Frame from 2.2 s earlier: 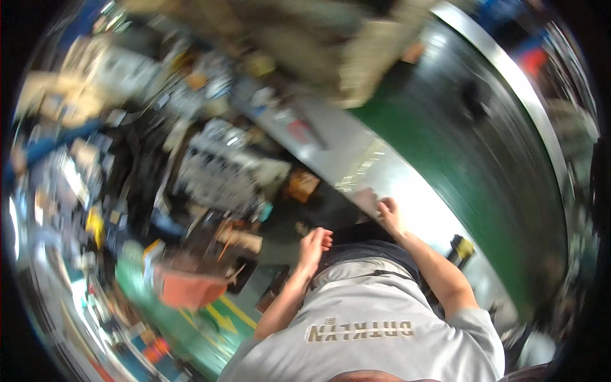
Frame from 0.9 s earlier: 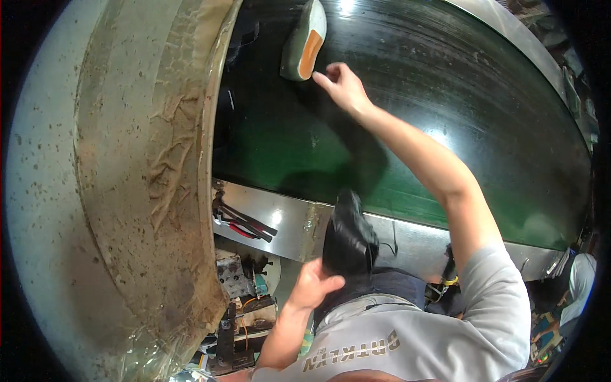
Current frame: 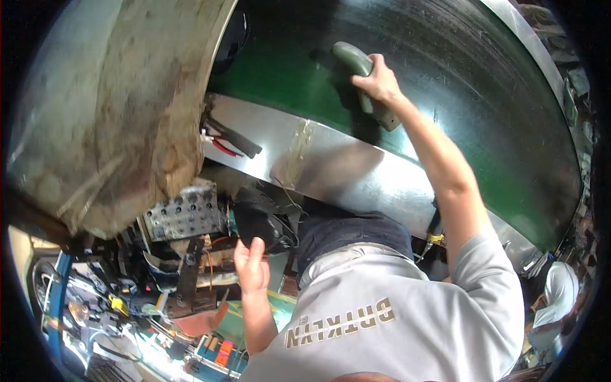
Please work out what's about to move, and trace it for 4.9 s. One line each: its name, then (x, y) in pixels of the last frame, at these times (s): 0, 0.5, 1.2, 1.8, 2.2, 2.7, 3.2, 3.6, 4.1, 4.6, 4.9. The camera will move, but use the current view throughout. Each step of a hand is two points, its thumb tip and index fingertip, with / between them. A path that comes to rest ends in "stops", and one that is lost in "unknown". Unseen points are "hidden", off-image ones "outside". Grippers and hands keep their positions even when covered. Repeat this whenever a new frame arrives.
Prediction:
black leather lace-up shoe upper: (264, 220) (277, 194) (331, 159) (323, 207) (246, 249) (171, 293) (143, 278) (141, 276) (141, 271) stops
green shoe last with insole: (367, 84) (329, 157) (317, 196) (322, 276) (253, 315) (185, 340) (156, 313) (152, 309) (155, 304) stops
left hand: (258, 238)/(254, 222) (271, 216)/(272, 200) (315, 209)/(307, 187) (296, 222)/(307, 220) (221, 265)/(237, 271) (168, 315)/(171, 313) (143, 302)/(145, 297) (141, 299)/(142, 295) (142, 294)/(143, 291) (148, 290)/(147, 285) (143, 291)/(140, 278)
right hand: (354, 80)/(371, 62) (343, 136)/(354, 126) (353, 115)/(352, 113) (315, 145)/(311, 147) (189, 204)/(197, 205) (132, 278)/(139, 284) (130, 278)/(134, 280) (128, 275)/(132, 279) (129, 271)/(133, 275) (134, 269)/(137, 273) (129, 275)/(136, 278)

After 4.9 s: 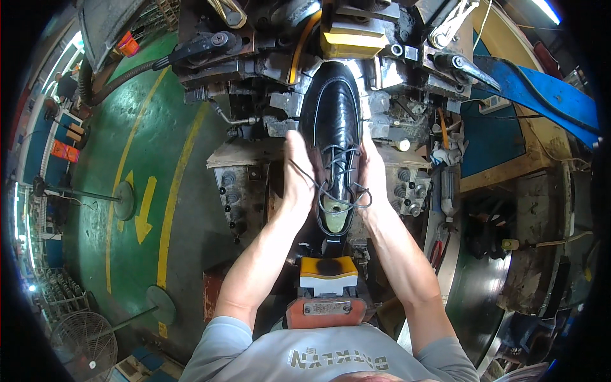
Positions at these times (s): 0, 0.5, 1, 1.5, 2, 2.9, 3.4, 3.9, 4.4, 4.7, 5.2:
black leather lace-up shoe upper: (332, 138) (337, 140) (338, 143) (338, 143) (338, 143) (338, 143) (340, 146) (342, 166) stops
black shoe on last with white and tan insole: hidden hidden (292, 245) (292, 245) (292, 245) (292, 245) (289, 245) (287, 245) (285, 245) (277, 260) (245, 375)
left hand: (295, 131)/(322, 132) (295, 133)/(325, 136) (229, 175)/(221, 159) (233, 195)/(228, 175) (238, 226)/(228, 212) (273, 193)/(272, 174) (294, 165)/(318, 164) (285, 227)/(295, 238) (300, 253)/(282, 245) (288, 264)/(278, 251) (199, 341)/(227, 327)
right hand: (366, 131)/(345, 137) (375, 124)/(340, 128) (421, 176)/(422, 175) (412, 183)/(406, 185) (415, 212)/(404, 213) (390, 197)/(380, 191) (365, 175)/(347, 173) (384, 202)/(375, 201) (400, 253)/(392, 250) (399, 257)/(392, 257) (399, 335)/(385, 318)

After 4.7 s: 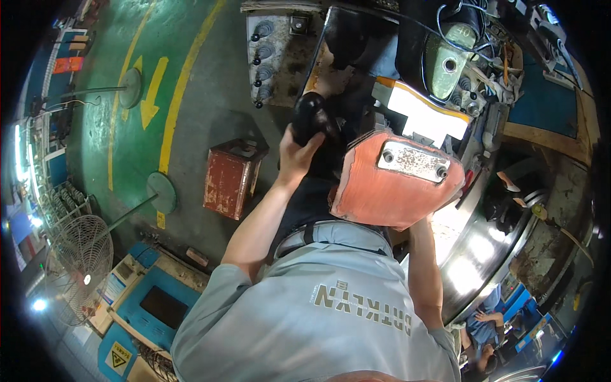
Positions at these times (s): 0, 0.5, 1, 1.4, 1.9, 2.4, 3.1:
black leather lace-up shoe upper: (444, 29) (444, 29) (444, 29) (444, 29) (444, 29) (444, 29) (450, 3)
green shoe last with insole: (449, 65) (449, 65) (449, 65) (449, 65) (449, 65) (449, 65) (417, 50)
black shoe on last with white and tan insole: (315, 122) (259, 283) (472, 263) (470, 279) (443, 286) (444, 296) (444, 296)
left hand: (321, 135)/(309, 120) (189, 229)/(241, 202) (474, 270)/(482, 240) (475, 298)/(485, 277) (471, 256)/(484, 232) (439, 21)/outside (436, 28)/outside
right hand: (436, 168)/(430, 165) (446, 257)/(432, 229) (423, 268)/(460, 255) (430, 277)/(456, 278) (445, 285)/(442, 277) (437, 246)/(434, 239) (418, 244)/(415, 238)

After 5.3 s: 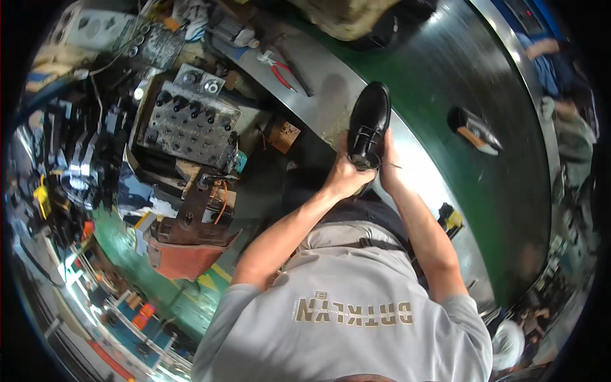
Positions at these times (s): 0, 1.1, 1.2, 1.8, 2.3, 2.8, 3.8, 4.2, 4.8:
black leather lace-up shoe upper: (368, 124) (377, 135) (377, 135) (378, 137) (377, 137) (376, 134) (351, 134) (402, 154) (467, 118)
green shoe last with insole: (361, 160) (373, 166) (373, 165) (373, 167) (372, 166) (374, 166) hidden hidden hidden
hammer: (294, 69) (422, 132) (423, 135) (416, 123) (409, 130) (401, 137) (308, 73) stops
left hand: (375, 173)/(353, 135) (376, 172)/(356, 136) (377, 173)/(357, 137) (376, 176)/(357, 140) (377, 174)/(356, 141) (380, 174)/(355, 142) (363, 181)/(329, 146) (401, 160)/(381, 130) (366, 177)/(363, 158)
right hand: (392, 129)/(372, 128) (413, 158)/(410, 160) (417, 161)/(411, 165) (416, 152)/(411, 159) (411, 154)/(408, 163) (405, 163)/(402, 173) (370, 95)/(364, 99) (326, 148)/(317, 154) (464, 130)/(480, 133)

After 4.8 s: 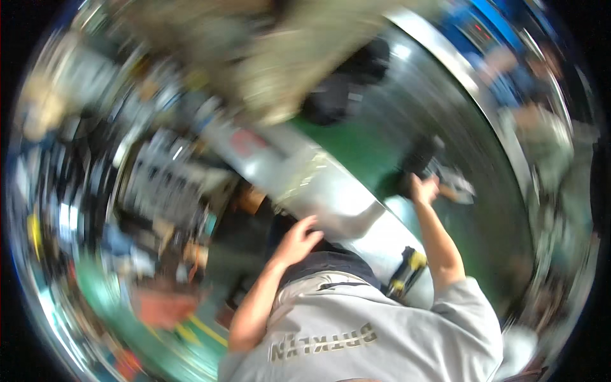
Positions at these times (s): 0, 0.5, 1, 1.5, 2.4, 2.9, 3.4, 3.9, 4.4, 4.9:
black leather lace-up shoe upper: (418, 164) (423, 177) stops
black leather lace-up shoe upper: (330, 99) (330, 99) (330, 99) (325, 198) (282, 214) (253, 223) (334, 199) (333, 199) (343, 223) (276, 234)
green shoe last with insole: (305, 80) (305, 80) (305, 80) (305, 80) (351, 135) (368, 177) (324, 222) (313, 223) (339, 262) (264, 300)
left hand: (319, 233)/(317, 216) (328, 203)/(326, 194) (321, 193)/(321, 185) (334, 186)/(330, 171) (273, 222)/(271, 207) (261, 216)/(257, 207) (307, 216)/(311, 214) (310, 229)/(310, 214) (315, 245)/(320, 232) (228, 240)/(240, 249)
right hand: (415, 177)/(432, 176) (444, 269)/(438, 266) (362, 146)/(363, 141) (329, 154)/(334, 162) (356, 156)/(366, 138) (376, 158)/(377, 158) (375, 169)/(364, 169) (365, 167)/(363, 167) (369, 166)/(362, 167) (252, 159)/(249, 169)

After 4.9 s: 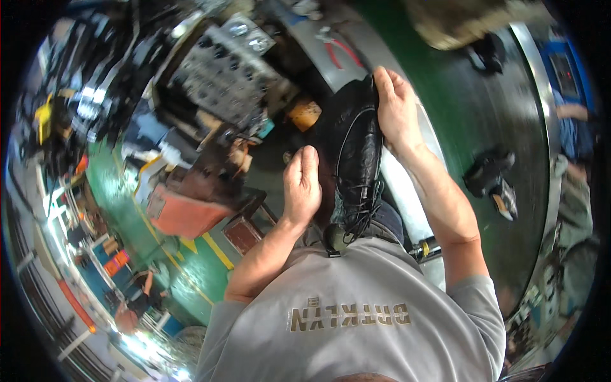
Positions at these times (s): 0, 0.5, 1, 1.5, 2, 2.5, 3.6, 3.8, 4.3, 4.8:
black leather lace-up shoe upper: (350, 160) (148, 163) (106, 131) (108, 116) (112, 112) (114, 109) (113, 112) (116, 111) (128, 104) (128, 104)
green shoe last with insole: (335, 237) (154, 240) (110, 178) (112, 153) (117, 150) (118, 148) (118, 150) (124, 149) (166, 134) (166, 134)
left hand: (310, 150)/(317, 165) (129, 181)/(142, 180) (93, 154)/(99, 144) (94, 138)/(101, 131) (95, 136)/(105, 124) (98, 133)/(106, 123) (108, 145)/(119, 125) (111, 144)/(124, 126) (144, 178)/(140, 173) (149, 181)/(143, 178)
right hand: (376, 66)/(362, 76) (118, 88)/(126, 101) (106, 104)/(106, 111) (111, 93)/(109, 102) (115, 90)/(114, 99) (117, 87)/(116, 97) (108, 97)/(111, 104) (110, 98)/(116, 103) (231, 34)/(239, 39) (235, 33)/(235, 43)

